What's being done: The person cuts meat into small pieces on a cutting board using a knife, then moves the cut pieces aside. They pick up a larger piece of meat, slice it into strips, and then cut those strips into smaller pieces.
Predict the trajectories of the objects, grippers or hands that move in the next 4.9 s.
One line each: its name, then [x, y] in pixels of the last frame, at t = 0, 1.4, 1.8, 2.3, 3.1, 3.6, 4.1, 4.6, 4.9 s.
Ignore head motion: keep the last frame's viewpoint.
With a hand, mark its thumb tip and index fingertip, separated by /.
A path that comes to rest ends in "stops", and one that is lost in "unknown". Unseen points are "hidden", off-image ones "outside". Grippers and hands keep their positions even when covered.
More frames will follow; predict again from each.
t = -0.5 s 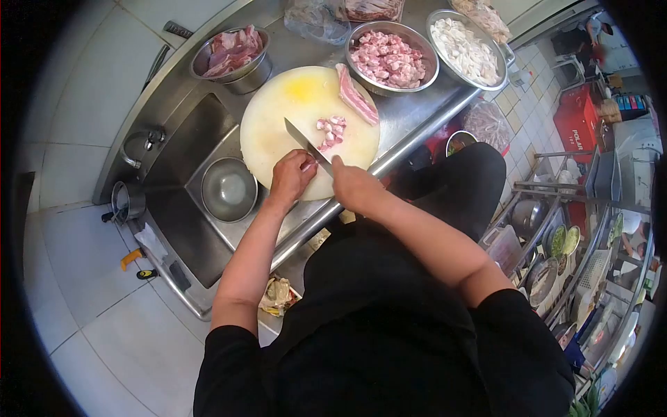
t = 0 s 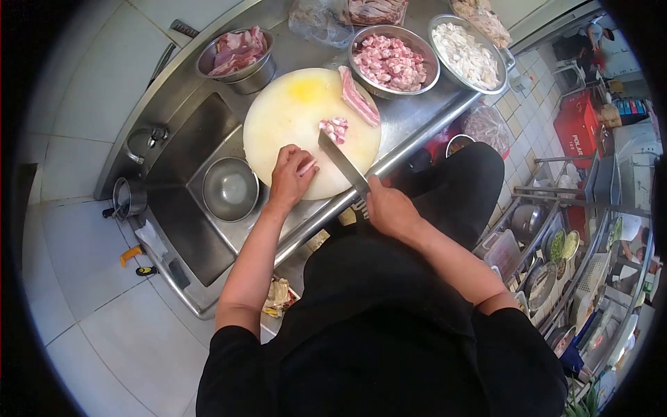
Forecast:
steel cleaver: [344, 165] [315, 163] [304, 155] [337, 159] [302, 159] [336, 145] [313, 166] [331, 182] [314, 154]
left hand: [313, 166]/[311, 159] [306, 172]/[305, 162] [309, 171]/[306, 164] [316, 173]/[311, 166] [307, 173]/[305, 165] [315, 174]/[308, 165] [307, 175]/[304, 167] [307, 176]/[305, 170] [315, 179]/[310, 173]
right hand: [373, 198]/[376, 189] [353, 194]/[352, 182] [340, 182]/[339, 173] [367, 190]/[372, 184] [339, 186]/[337, 177] [370, 176]/[373, 169] [350, 194]/[351, 187] [364, 209]/[363, 199] [349, 183]/[348, 175]

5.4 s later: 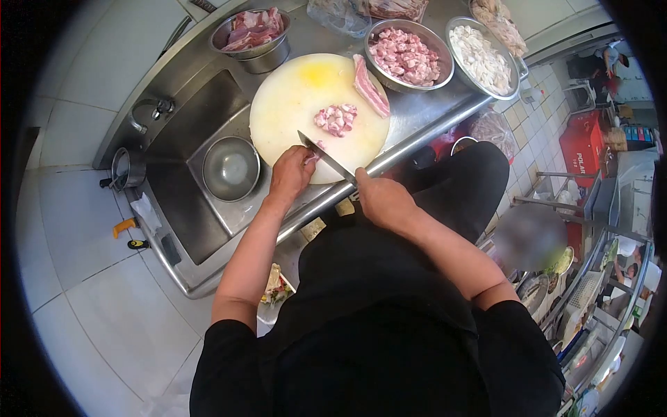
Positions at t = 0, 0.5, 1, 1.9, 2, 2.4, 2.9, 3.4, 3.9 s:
steel cleaver: [329, 160] [318, 152] [330, 143] [298, 142] [308, 148] [312, 139] [322, 140] [334, 130] [313, 133]
thin strip of pork belly: [312, 157] [310, 157] [309, 159] [310, 161] [309, 160] [312, 164] [310, 161] [310, 149] [289, 158]
left hand: [313, 163]/[312, 153] [313, 161]/[310, 154] [315, 162]/[309, 155] [314, 165]/[311, 158] [313, 164]/[310, 157] [315, 168]/[314, 161] [308, 171]/[305, 164] [313, 159]/[308, 144] [281, 165]/[280, 161]
right hand: [368, 192]/[367, 182] [355, 183]/[353, 172] [362, 179]/[363, 170] [336, 173]/[335, 163] [346, 180]/[344, 171] [346, 173]/[348, 166] [358, 180]/[365, 174] [365, 175]/[375, 169] [352, 183]/[360, 178]

